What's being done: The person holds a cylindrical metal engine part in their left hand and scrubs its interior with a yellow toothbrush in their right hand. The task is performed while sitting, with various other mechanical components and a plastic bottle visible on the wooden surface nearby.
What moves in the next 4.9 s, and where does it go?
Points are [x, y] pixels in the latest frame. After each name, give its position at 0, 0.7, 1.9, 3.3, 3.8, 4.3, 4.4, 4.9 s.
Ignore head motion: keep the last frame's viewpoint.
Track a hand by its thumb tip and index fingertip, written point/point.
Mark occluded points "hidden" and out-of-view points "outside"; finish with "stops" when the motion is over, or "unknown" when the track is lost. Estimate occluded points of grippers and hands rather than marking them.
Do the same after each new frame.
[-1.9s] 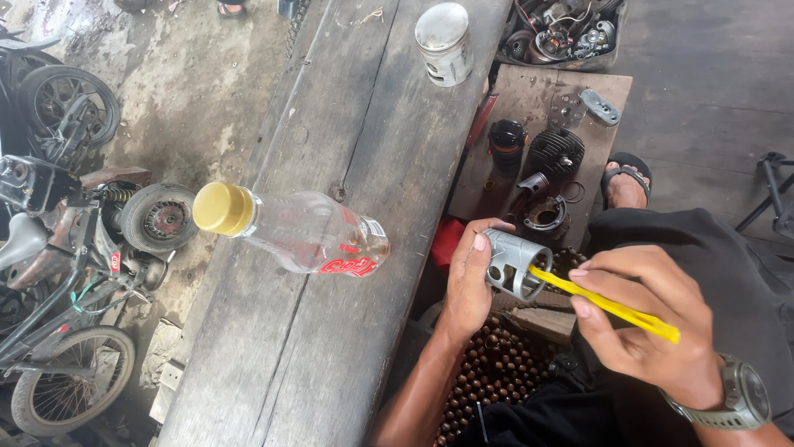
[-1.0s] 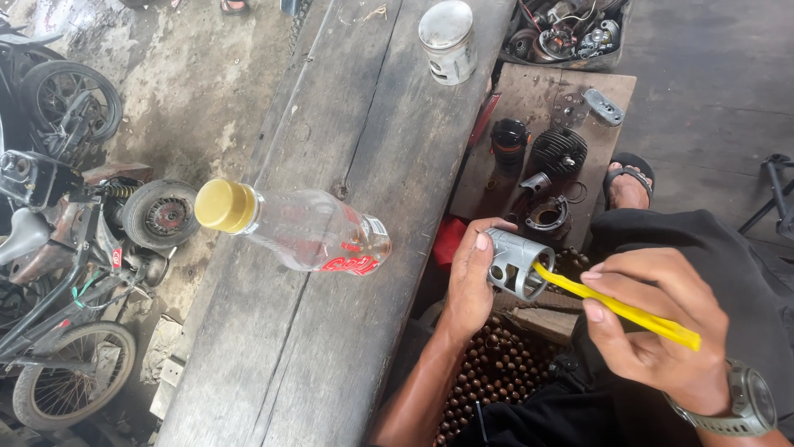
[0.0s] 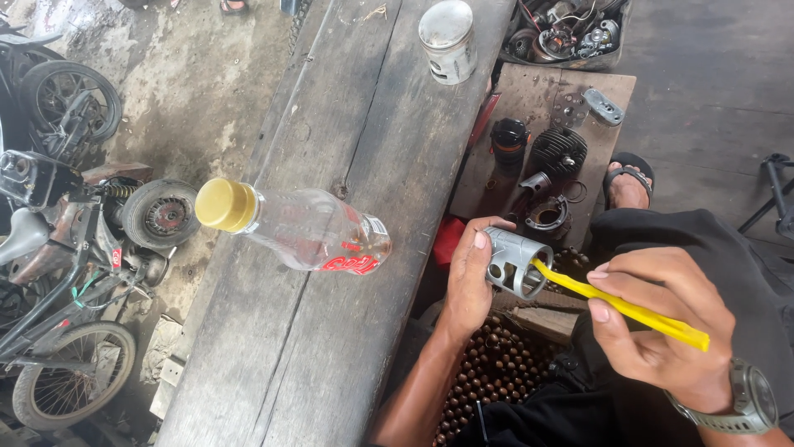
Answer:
yellow toothbrush: [609, 300] [597, 301] [602, 299] [588, 298] [588, 298] [590, 299] [602, 301] [592, 298]
right hand: [600, 295]/[599, 282] [584, 300]/[582, 283] [590, 297]/[587, 280] [577, 295]/[572, 281] [577, 296]/[571, 280] [578, 296]/[573, 279] [589, 299]/[586, 285] [579, 295]/[576, 280]

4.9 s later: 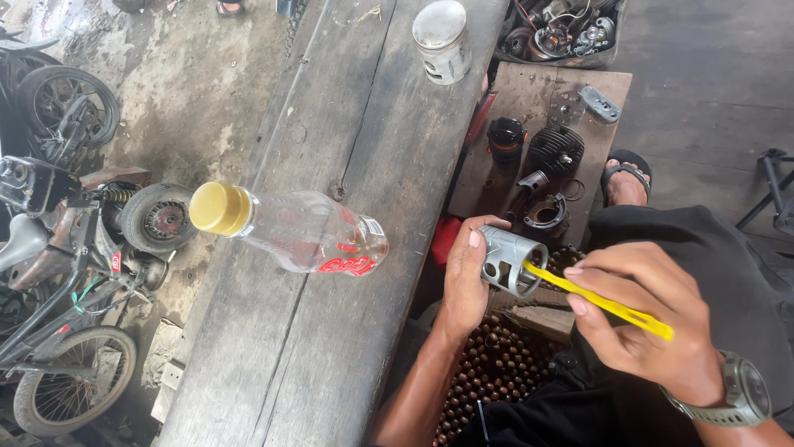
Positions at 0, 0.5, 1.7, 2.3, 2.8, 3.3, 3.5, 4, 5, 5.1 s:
yellow toothbrush: [588, 296] [586, 295] [604, 295] [606, 293] [609, 290] [607, 289] [597, 290] [597, 290] [613, 292] [594, 289]
right hand: [575, 293]/[572, 278] [574, 292]/[569, 275] [593, 293]/[593, 276] [593, 287]/[596, 265] [595, 284]/[605, 263] [590, 284]/[596, 259] [582, 288]/[585, 263] [580, 288]/[581, 264] [599, 284]/[605, 266] [578, 288]/[581, 262]

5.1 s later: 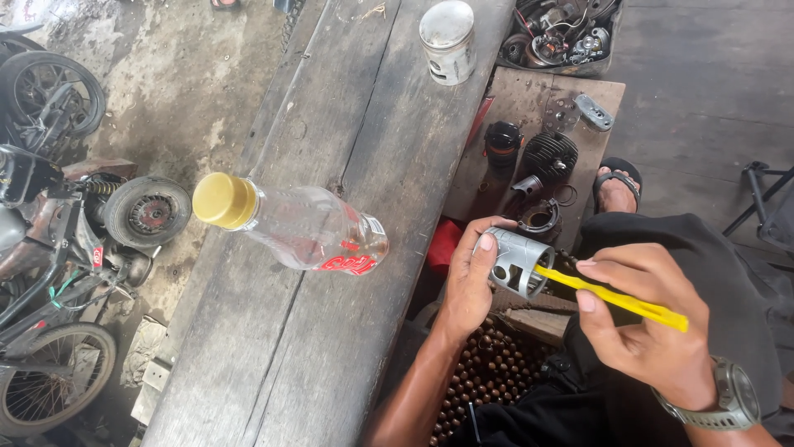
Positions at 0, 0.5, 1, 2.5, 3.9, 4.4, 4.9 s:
silver metal piston: [519, 262] [519, 264] [520, 263] [518, 262] [493, 250] [497, 257] [497, 256]
yellow toothbrush: [599, 292] [613, 295] [623, 296] [603, 295] [674, 285] [673, 285] [664, 292]
left hand: [489, 238]/[513, 229] [490, 238]/[514, 230] [491, 237]/[515, 229] [489, 236]/[514, 227] [461, 217]/[510, 222] stops
right hand: [583, 291]/[586, 266] [598, 290]/[599, 269] [610, 291]/[616, 272] [587, 292]/[589, 272] [678, 298]/[695, 287] [677, 300]/[701, 290] [669, 304]/[693, 293]

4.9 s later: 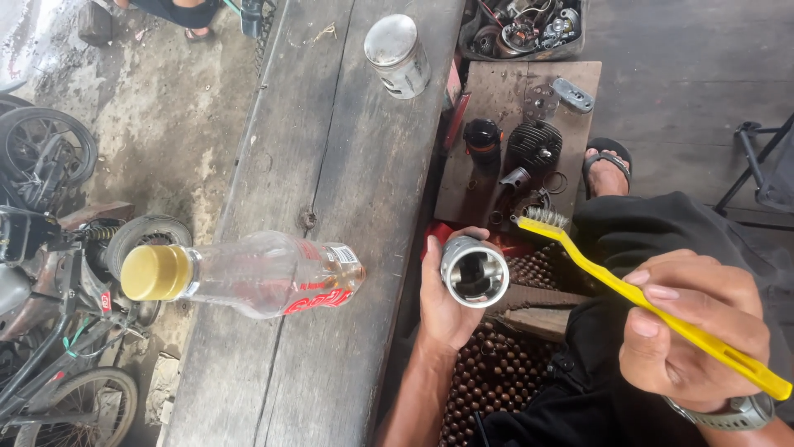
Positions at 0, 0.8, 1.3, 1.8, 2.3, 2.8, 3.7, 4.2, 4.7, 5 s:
silver metal piston: [474, 271] [475, 262] [488, 265] stops
yellow toothbrush: [639, 298] [586, 324] [546, 305] [548, 304] [553, 305] [560, 304] [549, 306] [546, 306] [545, 305] [554, 303]
left hand: [430, 238]/[487, 238] [432, 237]/[479, 229] [445, 242]/[480, 230] stops
right hand: [645, 310]/[668, 297] [584, 331]/[593, 320] [549, 313]/[541, 303] [553, 316]/[540, 303] [549, 311]/[546, 300] [553, 308]/[554, 299] [543, 312]/[541, 298] [541, 310]/[537, 298] [539, 307]/[536, 296] [547, 307]/[547, 294]

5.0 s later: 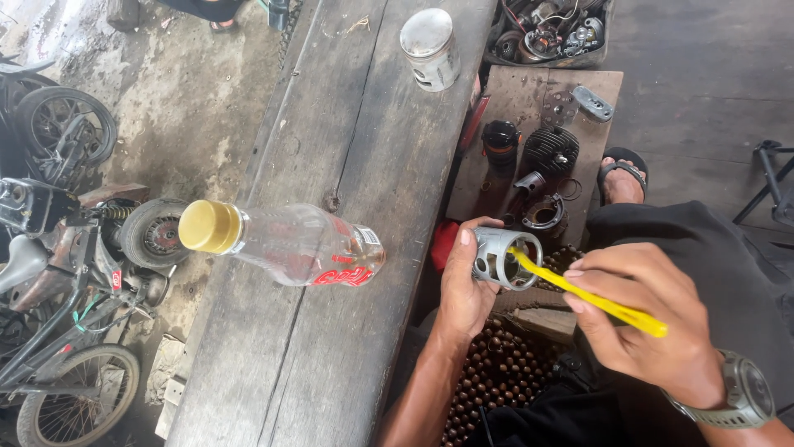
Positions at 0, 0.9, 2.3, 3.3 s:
right hand: [569, 294]/[570, 281] [576, 293]/[577, 281] [561, 293]/[561, 274] [584, 289]/[587, 278]

